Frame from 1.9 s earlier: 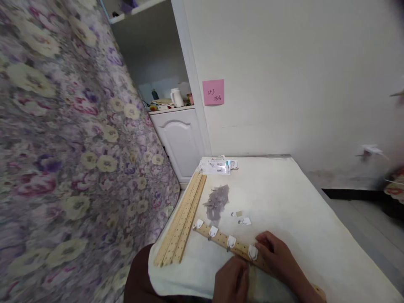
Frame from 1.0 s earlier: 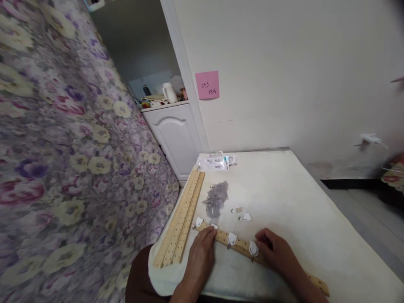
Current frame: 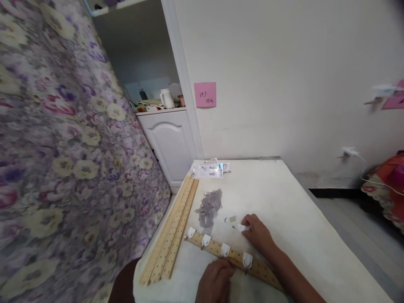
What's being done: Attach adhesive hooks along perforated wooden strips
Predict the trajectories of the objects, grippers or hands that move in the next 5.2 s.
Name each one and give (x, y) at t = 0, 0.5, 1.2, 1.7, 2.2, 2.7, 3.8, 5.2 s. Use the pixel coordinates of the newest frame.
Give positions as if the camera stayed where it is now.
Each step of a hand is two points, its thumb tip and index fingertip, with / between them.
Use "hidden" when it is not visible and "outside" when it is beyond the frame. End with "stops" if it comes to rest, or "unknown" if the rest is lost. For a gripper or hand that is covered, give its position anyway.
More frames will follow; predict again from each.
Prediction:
white adhesive hook: (242, 227) (261, 234) (275, 272) (274, 272) (274, 270) stops
left hand: (228, 281)/(236, 274) (232, 277)/(243, 277) (268, 291)/(272, 292) (270, 291)/(275, 293) (270, 288)/(273, 291) (270, 287)/(273, 294) (272, 287)/(274, 294) (229, 231)/(232, 232)
right hand: (248, 233)/(244, 227) (263, 231)/(264, 232) (278, 268)/(274, 265) (278, 267)/(273, 265) (276, 266)/(272, 265) (276, 266)/(271, 265) (276, 271)/(273, 266) (299, 238)/(293, 235)

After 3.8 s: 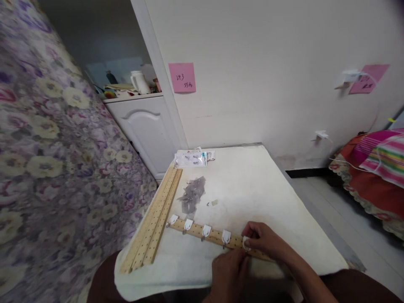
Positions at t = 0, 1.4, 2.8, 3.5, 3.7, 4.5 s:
white adhesive hook: (214, 203) (214, 203) (255, 224) (262, 237) (270, 246) (271, 248)
left hand: (245, 258)/(247, 263) (206, 215)/(210, 216) (250, 228)/(258, 215) (258, 251)/(262, 254) (266, 268)/(269, 264) (276, 275)/(273, 263)
right hand: (248, 244)/(246, 241) (269, 213)/(266, 212) (260, 220)/(258, 221) (266, 236)/(263, 233) (272, 244)/(267, 241) (274, 248)/(268, 244)

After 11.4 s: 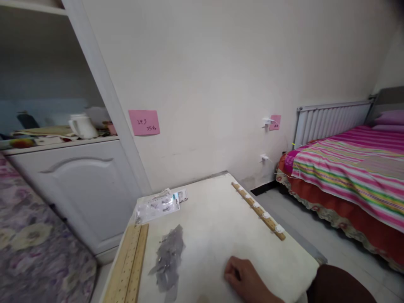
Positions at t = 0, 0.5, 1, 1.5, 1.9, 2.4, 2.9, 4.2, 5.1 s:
perforated wooden strip: (138, 265) (138, 265) (136, 300) (139, 296) outside outside (143, 301) (229, 283) (235, 287)
right hand: (231, 276)/(229, 279) (233, 291)/(234, 298) (232, 295)/outside (232, 298)/outside (233, 299)/outside (233, 300)/outside (233, 298)/outside (268, 272)/(271, 252) unknown

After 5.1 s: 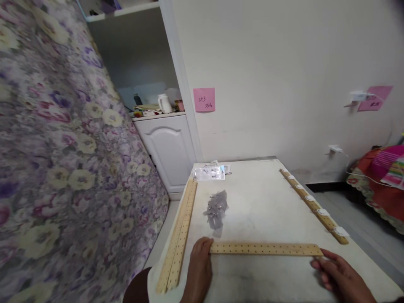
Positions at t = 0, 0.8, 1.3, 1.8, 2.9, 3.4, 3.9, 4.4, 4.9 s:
clear square adhesive hook: hidden hidden (217, 223) (223, 225) (230, 210) (230, 214) (222, 233) (214, 254) (212, 261)
clear square adhesive hook: hidden hidden hidden hidden (229, 202) (228, 214) stops
left hand: (206, 255)/(212, 241) (203, 260)/(206, 241) (199, 258)/(202, 242) (199, 256)/(202, 242) (200, 256)/(203, 246) (200, 255)/(204, 246) (202, 251)/(202, 240) (211, 258)/(208, 243) (210, 267)/(209, 265)

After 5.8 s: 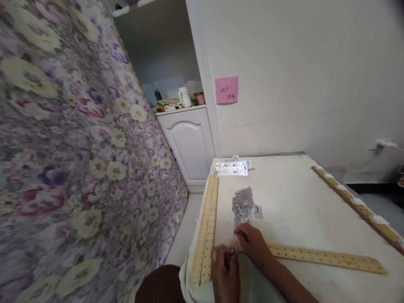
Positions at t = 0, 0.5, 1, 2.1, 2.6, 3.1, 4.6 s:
left hand: (233, 254)/(234, 257) (232, 254)/(234, 256) (232, 253)/(233, 251) (231, 252)/(231, 245) (230, 251)/(230, 242) (230, 249)/(231, 242) (228, 254)/(232, 248)
right hand: (243, 236)/(236, 236) (240, 234)/(234, 235) (240, 236)/(233, 236) (244, 252)/(236, 241) (244, 251)/(235, 241) (243, 249)/(235, 242) (240, 246)/(234, 245)

